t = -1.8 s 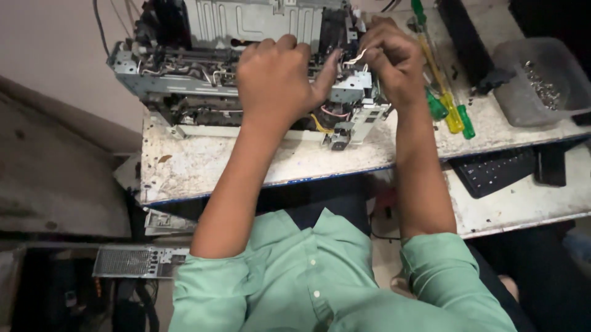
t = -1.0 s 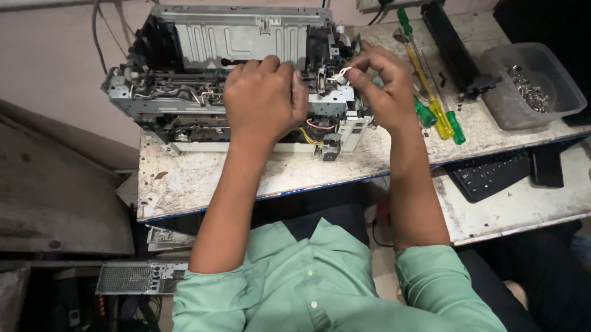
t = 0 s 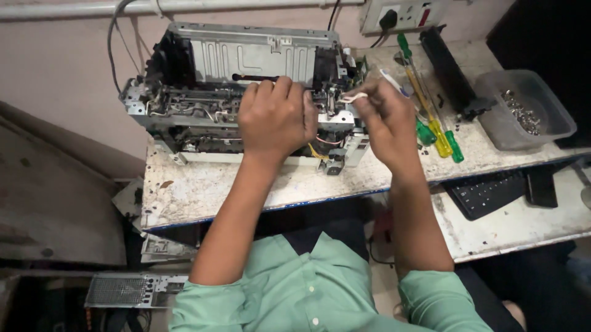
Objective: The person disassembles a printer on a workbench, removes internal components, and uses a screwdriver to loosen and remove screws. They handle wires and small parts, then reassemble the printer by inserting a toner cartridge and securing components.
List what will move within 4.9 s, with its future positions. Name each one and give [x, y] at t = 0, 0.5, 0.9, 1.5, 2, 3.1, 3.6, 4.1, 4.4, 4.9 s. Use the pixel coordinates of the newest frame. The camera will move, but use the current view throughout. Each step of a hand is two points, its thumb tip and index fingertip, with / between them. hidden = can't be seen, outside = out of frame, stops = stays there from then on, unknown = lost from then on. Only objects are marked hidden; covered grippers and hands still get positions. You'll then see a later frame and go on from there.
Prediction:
black fuser unit with yellow label: [238, 107] [237, 106] [237, 108] [258, 106] [252, 107] [489, 101] [448, 106] [436, 99] [435, 97] [431, 106]
pair of white wires: [355, 97] [351, 94] [354, 88] [344, 94] [370, 99] stops
left hand: [305, 93]/[297, 95] [305, 94]/[297, 94] [304, 96]/[296, 92] [163, 108]/[165, 88] [144, 117]/[129, 100] [162, 122]/[147, 108] [171, 131]/[159, 123] [186, 138]/[181, 136] [207, 144]/[202, 142] [223, 138]/[215, 130]
right hand: [356, 99]/[356, 94] [342, 102]/[345, 90] [346, 91]/[349, 87] [349, 92]/[353, 77] [228, 132]/[220, 57] [565, 127]/[541, 69] [487, 109]/[458, 81] [464, 95]/[445, 76] [446, 103]/[434, 65] [456, 97]/[444, 77]

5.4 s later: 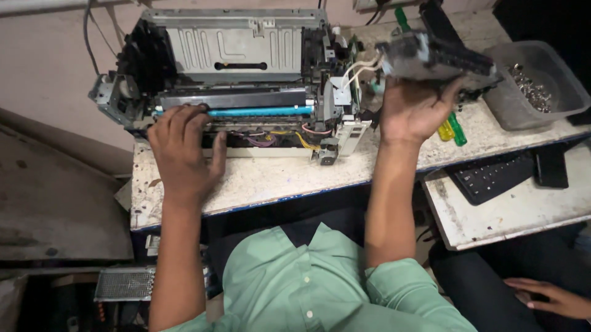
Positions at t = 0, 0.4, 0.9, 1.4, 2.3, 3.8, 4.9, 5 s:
black fuser unit with yellow label: [436, 61] [430, 67] [426, 56] [417, 40] [406, 54] stops
white plastic corner cover: [352, 137] [352, 137] [352, 137] [352, 137] [352, 137] [352, 137] [366, 102] [367, 101]
left hand: [222, 134]/[206, 117] [223, 134]/[207, 117] [221, 148]/[211, 148] [290, 142]/[266, 69] [293, 136]/[261, 80] [290, 135]/[259, 79] [295, 113]/[255, 71] [294, 113]/[255, 71]
right hand: [465, 80]/[448, 49] [462, 70]/[437, 43] [460, 72]/[441, 43] [455, 68]/[432, 40] [419, 69]/[389, 59] [463, 135]/[473, 130] [348, 123]/[361, 98] [349, 121]/[363, 94]

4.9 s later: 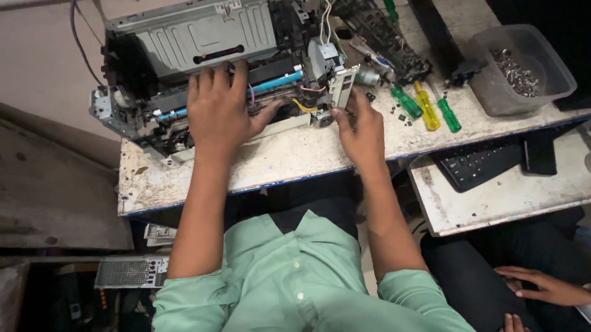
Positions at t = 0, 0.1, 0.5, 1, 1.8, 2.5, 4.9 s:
left hand: [278, 102]/[237, 60] [278, 102]/[237, 60] [280, 100]/[238, 59] [280, 101]/[240, 59] [286, 101]/[243, 58] [285, 102]/[245, 62] [291, 101]/[250, 63]
right hand: [334, 111]/[346, 86] [335, 110]/[348, 82] [330, 114]/[335, 107] [344, 99]/[355, 83] [349, 94]/[349, 93] [433, 118]/[449, 104] unknown

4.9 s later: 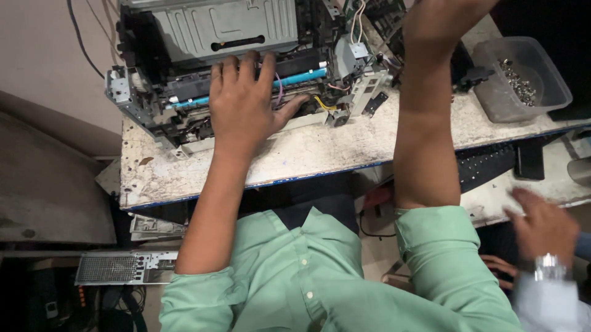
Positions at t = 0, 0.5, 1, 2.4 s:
green-handled long screwdriver: hidden hidden [490, 119] [387, 86]
left hand: [305, 97]/[266, 54] [306, 97]/[267, 53] [303, 98]/[266, 54] [359, 113]/[350, 119]

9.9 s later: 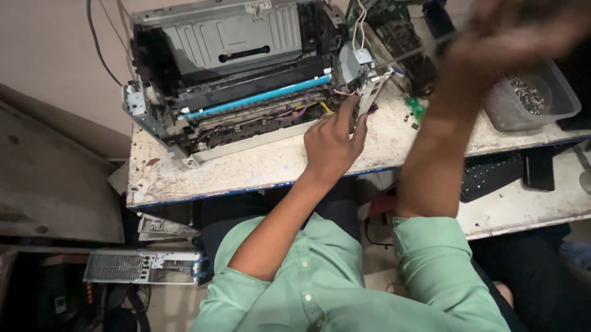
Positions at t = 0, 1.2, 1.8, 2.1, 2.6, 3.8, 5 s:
open laser printer chassis: [248, 78] [233, 53] stops
green-handled long screwdriver: [443, 41] [366, 107] [370, 115] [366, 127] [486, 138] [371, 141] [376, 148]
white plastic corner cover: [370, 93] [336, 113] [337, 117] [336, 116] [458, 93] [454, 102] [454, 102]
left hand: [364, 117]/[356, 96] [265, 54]/[262, 44] [269, 50]/[264, 46] [268, 52]/[264, 46] [268, 50]/[263, 47] [330, 154]/[321, 124] [333, 162]/[325, 116]
right hand: outside [338, 111]/[351, 108] [346, 112]/[356, 105] [346, 122]/[353, 111] [464, 120]/[470, 107] [331, 139]/[342, 139] [332, 149]/[335, 117]

